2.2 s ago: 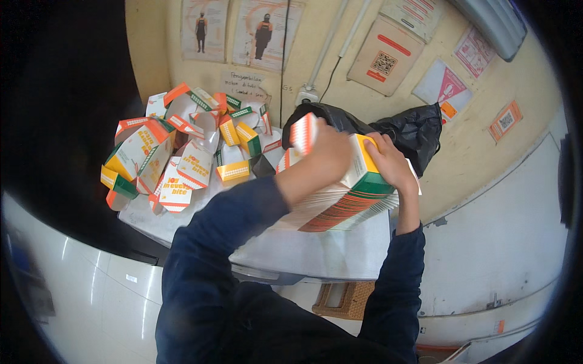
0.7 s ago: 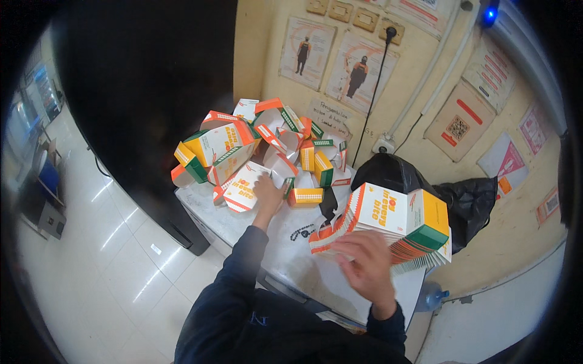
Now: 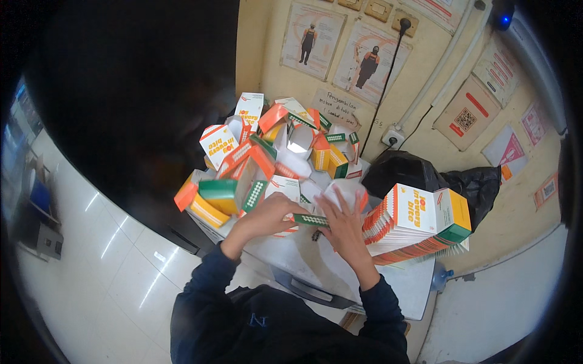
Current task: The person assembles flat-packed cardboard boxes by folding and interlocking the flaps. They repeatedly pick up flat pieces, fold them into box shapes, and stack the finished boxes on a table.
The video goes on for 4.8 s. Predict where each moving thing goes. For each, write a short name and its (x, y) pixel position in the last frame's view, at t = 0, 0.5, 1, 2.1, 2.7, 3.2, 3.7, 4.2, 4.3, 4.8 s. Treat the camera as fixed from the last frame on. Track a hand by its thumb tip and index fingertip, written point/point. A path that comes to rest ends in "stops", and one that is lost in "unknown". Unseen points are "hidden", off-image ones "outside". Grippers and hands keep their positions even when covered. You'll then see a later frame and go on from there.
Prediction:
printed cardboard food box: (330, 206) (363, 249) (488, 212) (453, 206) (426, 207) stops
printed cardboard food box: hidden hidden (225, 227) (231, 277) (231, 277) (231, 277) (231, 277) (231, 277) (231, 277) (237, 276)
printed cardboard food box: (248, 162) (240, 173) (239, 174) (244, 170) stops
left hand: (297, 225)/(305, 212) (234, 219)/(210, 199) (224, 202)/(213, 202) (457, 203)/(453, 188) (417, 203)/(404, 170) (336, 267)/(329, 247) (261, 346)/(257, 345) (258, 334)/(253, 332) (240, 323)/(234, 321) (228, 281)/(221, 280)
right hand: (325, 224)/(319, 203) (351, 269)/(357, 249) (497, 226)/(495, 214) (488, 221)/(472, 207) (455, 196)/(453, 185) (469, 192)/(467, 180) (280, 304)/(274, 301) (272, 298)/(273, 292) (266, 288)/(269, 282) (241, 272)/(251, 268)

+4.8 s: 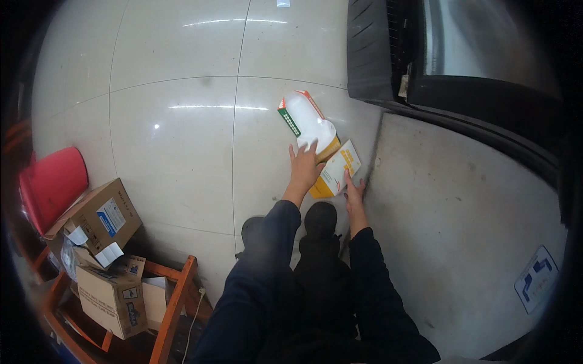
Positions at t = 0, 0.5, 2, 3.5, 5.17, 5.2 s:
printed cardboard food box: (337, 171) (353, 283) hidden hidden hidden hidden
printed cardboard food box: (308, 123) (233, 279) hidden hidden hidden hidden
left hand: (323, 165)/(315, 145) (220, 278)/(216, 253) unknown
right hand: (344, 171)/(354, 178) (340, 283)/(343, 263) unknown

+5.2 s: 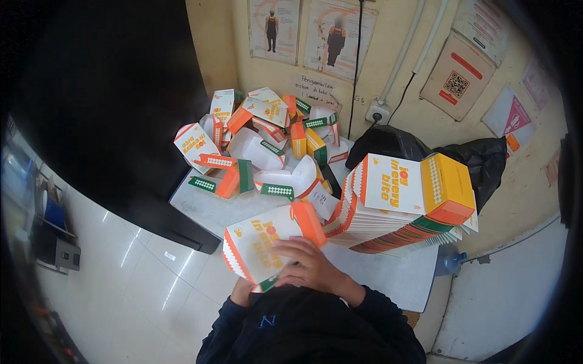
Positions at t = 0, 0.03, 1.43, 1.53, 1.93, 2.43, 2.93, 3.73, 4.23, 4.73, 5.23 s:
printed cardboard food box: (271, 243) (269, 243) (276, 247) (279, 245) (288, 241) (214, 214) (202, 209) (405, 199) (440, 159) (412, 177) (418, 180)
printed cardboard food box: hidden hidden hidden hidden hidden (285, 233) (251, 237) (282, 222) (282, 222) (282, 222) (275, 232)
left hand: (283, 268)/(285, 254) (282, 268)/(284, 254) (282, 267)/(270, 246) (285, 265)/(275, 245) (303, 252)/(296, 239) (217, 217)/(207, 208) (204, 212)/(208, 207) (420, 218)/(414, 190) (444, 184)/(437, 165) (353, 223)/(350, 186) (255, 238)/(241, 225)
right hand: (279, 288)/(280, 274) (281, 287)/(282, 273) (305, 279)/(316, 240) (307, 277)/(319, 240) (312, 276)/(326, 242) (277, 256)/(278, 233) (254, 256)/(248, 229) (463, 212)/(502, 167) (457, 203)/(459, 139) (428, 221)/(429, 167) (280, 267)/(281, 241)

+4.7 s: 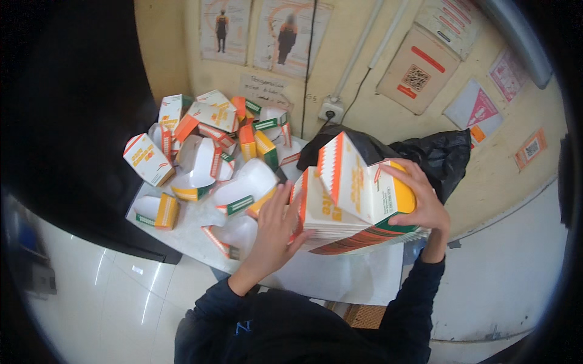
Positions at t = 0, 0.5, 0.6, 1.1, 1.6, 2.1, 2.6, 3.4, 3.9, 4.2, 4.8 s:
printed cardboard food box: (244, 187) (244, 187) (244, 187) (244, 187) (244, 187) (244, 187) (244, 187) (236, 176) (378, 253) (418, 215) (380, 181)
printed cardboard food box: (232, 238) (230, 246) (239, 243) (292, 306) (425, 180) (395, 191) (377, 195) (366, 196) (339, 203) (339, 203) hidden
left hand: (307, 234)/(300, 196) (211, 253)/(197, 240) (216, 255)/(206, 241) (253, 307)/(264, 280) (439, 157)/(425, 137) (367, 160)/(347, 161) (351, 169)/(345, 177) (224, 207)/(229, 191) (240, 264)/(228, 215) (350, 211)/(335, 169) (380, 173)/(354, 154)
right hand: (388, 227)/(386, 170) (240, 281)/(237, 255) (229, 266)/(231, 241) (287, 294)/(283, 283) (442, 197)/(445, 189) (436, 204)/(452, 198) (392, 185)/(391, 161) (408, 181)/(418, 153) (406, 248)/(388, 162) (427, 256)/(437, 165) (430, 191)/(422, 192)

